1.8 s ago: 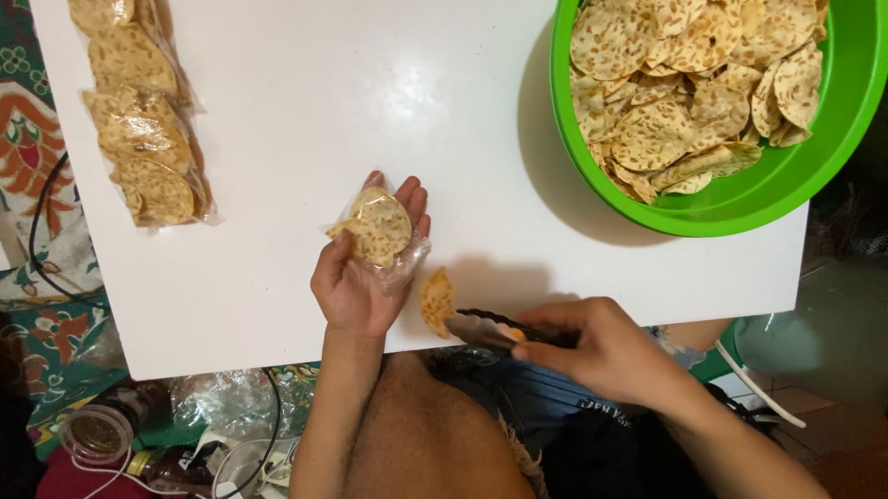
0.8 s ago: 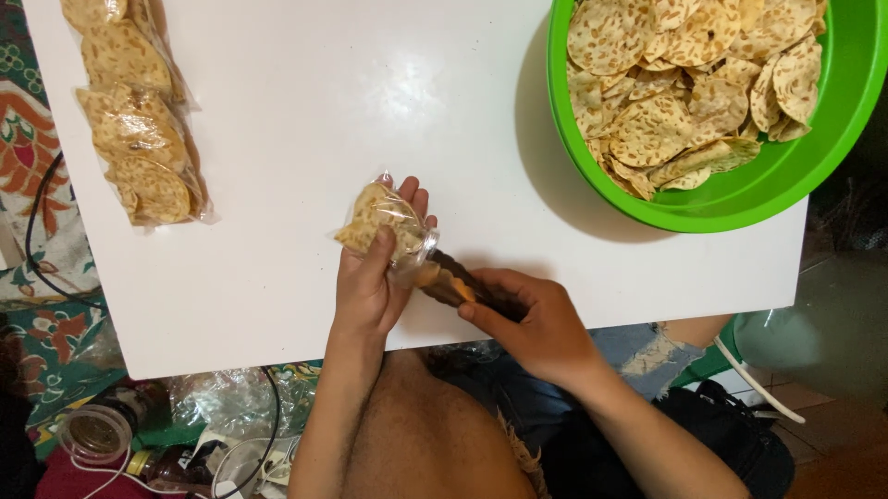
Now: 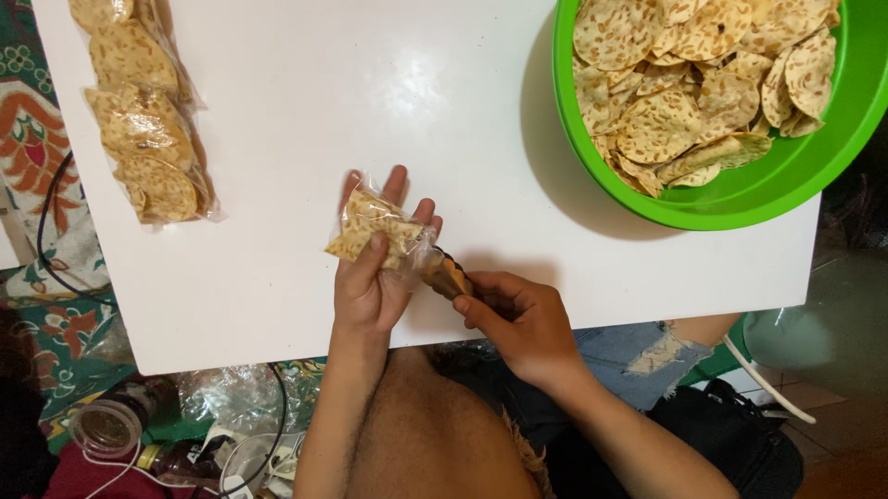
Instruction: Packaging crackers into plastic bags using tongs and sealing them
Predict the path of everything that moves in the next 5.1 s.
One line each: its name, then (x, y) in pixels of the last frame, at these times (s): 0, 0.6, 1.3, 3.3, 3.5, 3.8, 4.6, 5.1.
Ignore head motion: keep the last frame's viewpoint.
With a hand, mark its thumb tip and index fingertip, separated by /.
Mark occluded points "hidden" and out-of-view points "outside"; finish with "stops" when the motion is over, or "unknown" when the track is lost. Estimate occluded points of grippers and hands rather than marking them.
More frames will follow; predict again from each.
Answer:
metal tongs with orange grips: (465, 290) (473, 292) (762, 245) hidden hidden outside (662, 272) (504, 336)
round speckled cracker: hidden hidden hidden hidden hidden hidden (633, 142) (428, 278)
left hand: (383, 237)/(359, 174) (397, 236)/(391, 184) (359, 244)/(367, 178) (359, 237)/(371, 171) (356, 242)/(369, 175) (353, 246)/(366, 180) (351, 236)/(371, 180) (367, 236)/(380, 181)
right hand: (458, 299)/(459, 280) (461, 301)/(464, 277) (730, 249)/(760, 212) unknown

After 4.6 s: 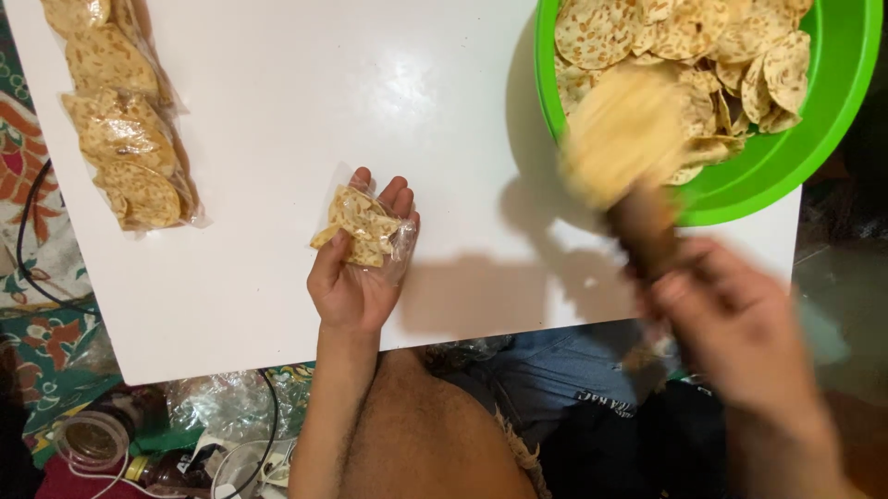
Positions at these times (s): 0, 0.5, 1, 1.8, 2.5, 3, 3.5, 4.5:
metal tongs with orange grips: (655, 263) (499, 332) (485, 307) (468, 308) (463, 303) (460, 294) (545, 257) (550, 250)
clear plastic bag of crackers: (364, 229) (363, 225) (369, 226) (380, 242) (364, 228) (363, 224) (341, 218) (378, 237)
round speckled cracker: (624, 134) (423, 275) (421, 253) (397, 251) (368, 224) (365, 220) (341, 217) (379, 235)
left hand: (344, 234)/(364, 177) (361, 233)/(373, 179) (401, 254)/(378, 176) (362, 247)/(372, 184) (370, 227)/(376, 177) (375, 240)/(382, 179) (324, 235)/(347, 169) (341, 254)/(402, 190)
right hand: (657, 285)/(657, 261) (488, 344)/(487, 316) (482, 320)/(476, 295) (462, 320)/(456, 295) (460, 317)/(458, 292) (451, 307)/(452, 284) (502, 270)/(559, 207) (425, 275)/(434, 256)

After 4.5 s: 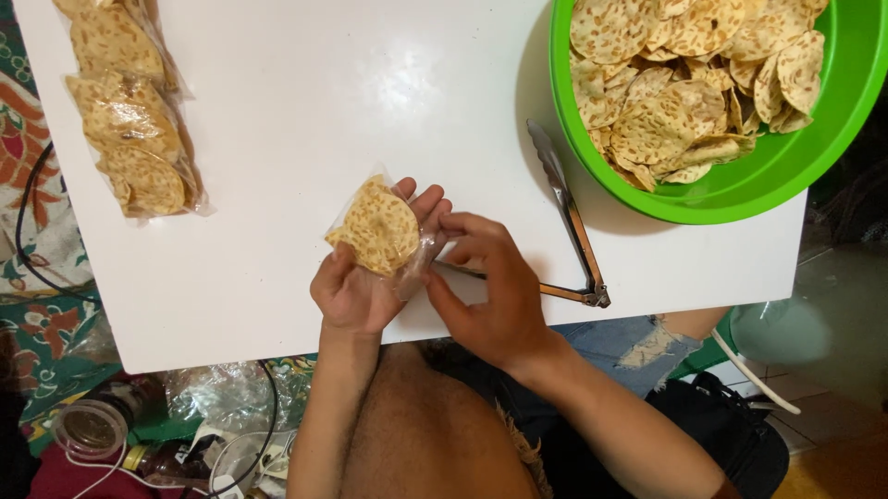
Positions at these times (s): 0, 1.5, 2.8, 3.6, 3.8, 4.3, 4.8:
metal tongs with orange grips: (558, 249) (666, 294) (589, 321) (481, 294) (493, 280) (511, 286) (513, 270)
clear plastic bag of crackers: (383, 233) (358, 221) (357, 224) (386, 221) (393, 227) (401, 255) (413, 263)
round speckled cracker: (384, 231) (357, 218) (359, 223) hidden hidden hidden hidden
small folded cracker piece: hidden hidden (507, 253) (442, 209) (431, 232) (406, 295) (404, 314)
left hand: (346, 249)/(408, 186) (338, 246)/(375, 175) (325, 235)/(369, 177) (400, 249)/(389, 182) (413, 270)/(367, 195) (346, 247)/(399, 194) (379, 253)/(441, 219)
right hand: (431, 273)/(440, 253) (634, 317)/(668, 252) (580, 303)/(571, 298) (472, 273)/(463, 260) (479, 282)/(486, 255) (482, 294)/(479, 270) (472, 284)/(466, 283)

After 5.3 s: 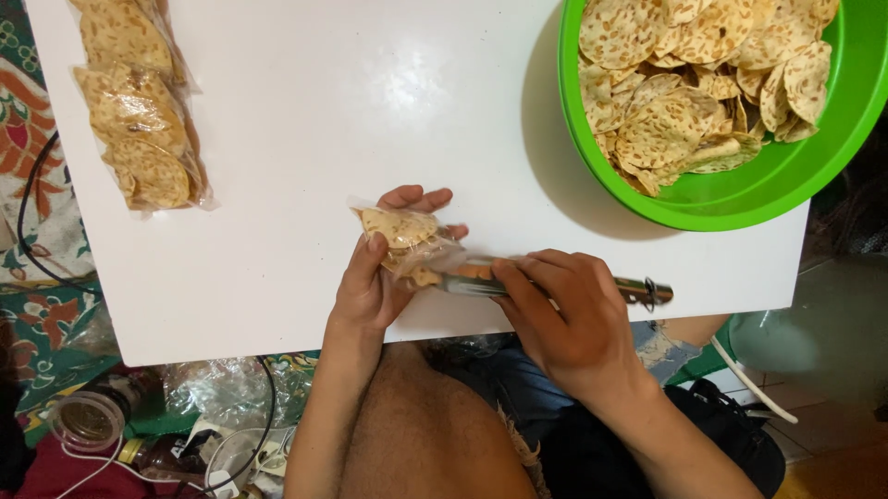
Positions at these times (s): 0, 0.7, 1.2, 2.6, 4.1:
metal tongs with orange grips: (548, 284) (487, 300) (467, 293) (560, 245) (560, 245)
clear plastic bag of crackers: (405, 238) (380, 233) (378, 228) (406, 210) (420, 198)
left hand: (378, 240)/(414, 190) (360, 253)/(357, 188) (349, 241)/(352, 180) (393, 234)/(396, 222) (415, 232)/(400, 225)
right hand: (503, 280)/(498, 268) (474, 310)/(472, 290) (446, 304)/(454, 270) (434, 221)/(420, 185) (449, 216)/(457, 206)

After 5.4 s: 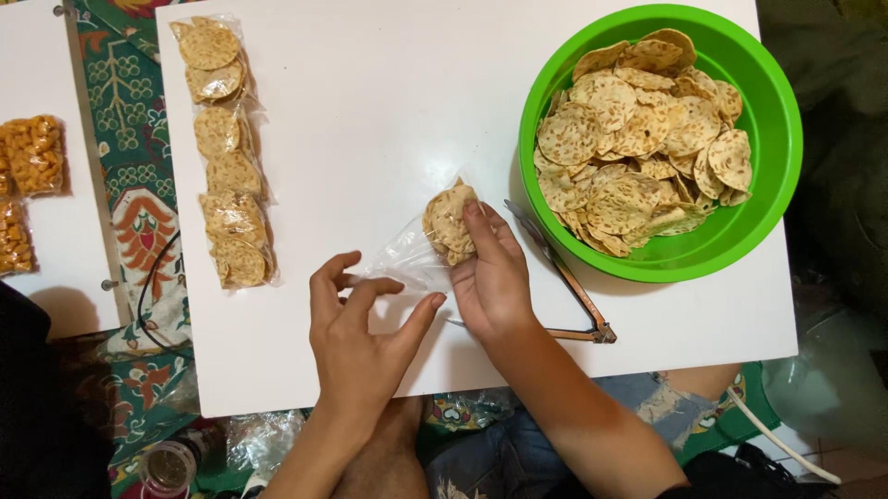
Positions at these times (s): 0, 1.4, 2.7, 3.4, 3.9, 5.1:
metal tongs with orange grips: (555, 298) (537, 299) (710, 282) (708, 259) (701, 254) (557, 388)
clear plastic bag of crackers: (434, 236) (386, 278) (376, 295) (375, 291) (378, 289) (343, 274)
left hand: (433, 300)/(401, 288) (377, 273)/(386, 237) (354, 279)/(358, 251) (354, 278)/(355, 252) (356, 276)/(357, 251) (333, 268)/(334, 243)
right hand: (471, 209)/(472, 204) (510, 338)/(568, 273) (689, 263)/(698, 269) (692, 230)/(680, 248) (687, 228)/(683, 241) (559, 425)/(569, 398)

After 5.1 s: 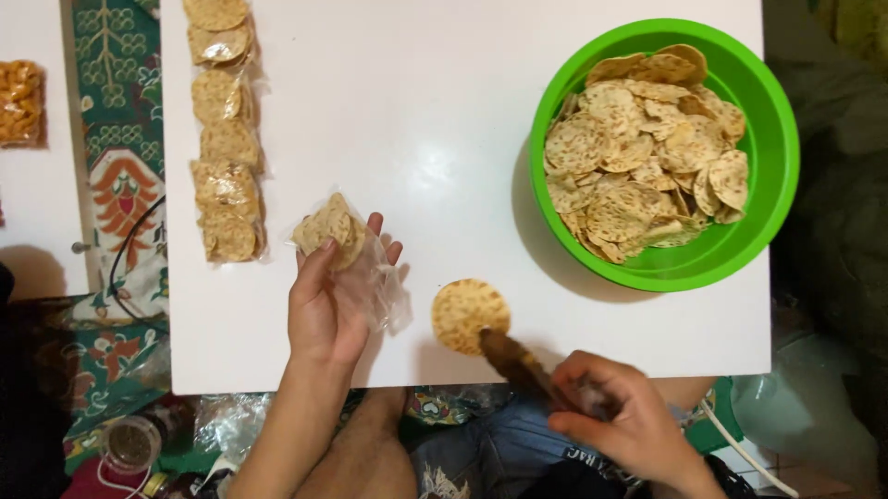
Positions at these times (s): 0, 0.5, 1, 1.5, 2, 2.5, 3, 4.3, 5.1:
metal tongs with orange grips: (548, 385) (483, 378) (478, 369) (477, 369) (467, 369) (466, 375) (484, 357) (464, 377) (468, 375)
clear plastic bag of crackers: (344, 252) (342, 240) (363, 234) (389, 234) (405, 242) (409, 243) (442, 257) (411, 281) (395, 259)
round speckled cracker: (470, 316) (401, 307) (410, 288) (422, 283) (411, 273) (411, 271) (439, 256) (414, 292) (410, 287)
left hand: (336, 245)/(337, 220) (360, 257)/(316, 209) (401, 273)/(319, 202) (420, 282)/(351, 203) (410, 290)/(407, 220) (431, 296)/(415, 226) (450, 286)/(468, 263) (393, 242)/(422, 238) (323, 237)/(405, 219)
right hand: (550, 422)/(561, 396) (475, 402)/(484, 381) (473, 392)/(481, 377) (474, 392)/(482, 380) (460, 391)/(469, 379) (457, 395)/(467, 381) (473, 366)/(479, 359) (460, 397)/(471, 384) (459, 392)/(469, 382)

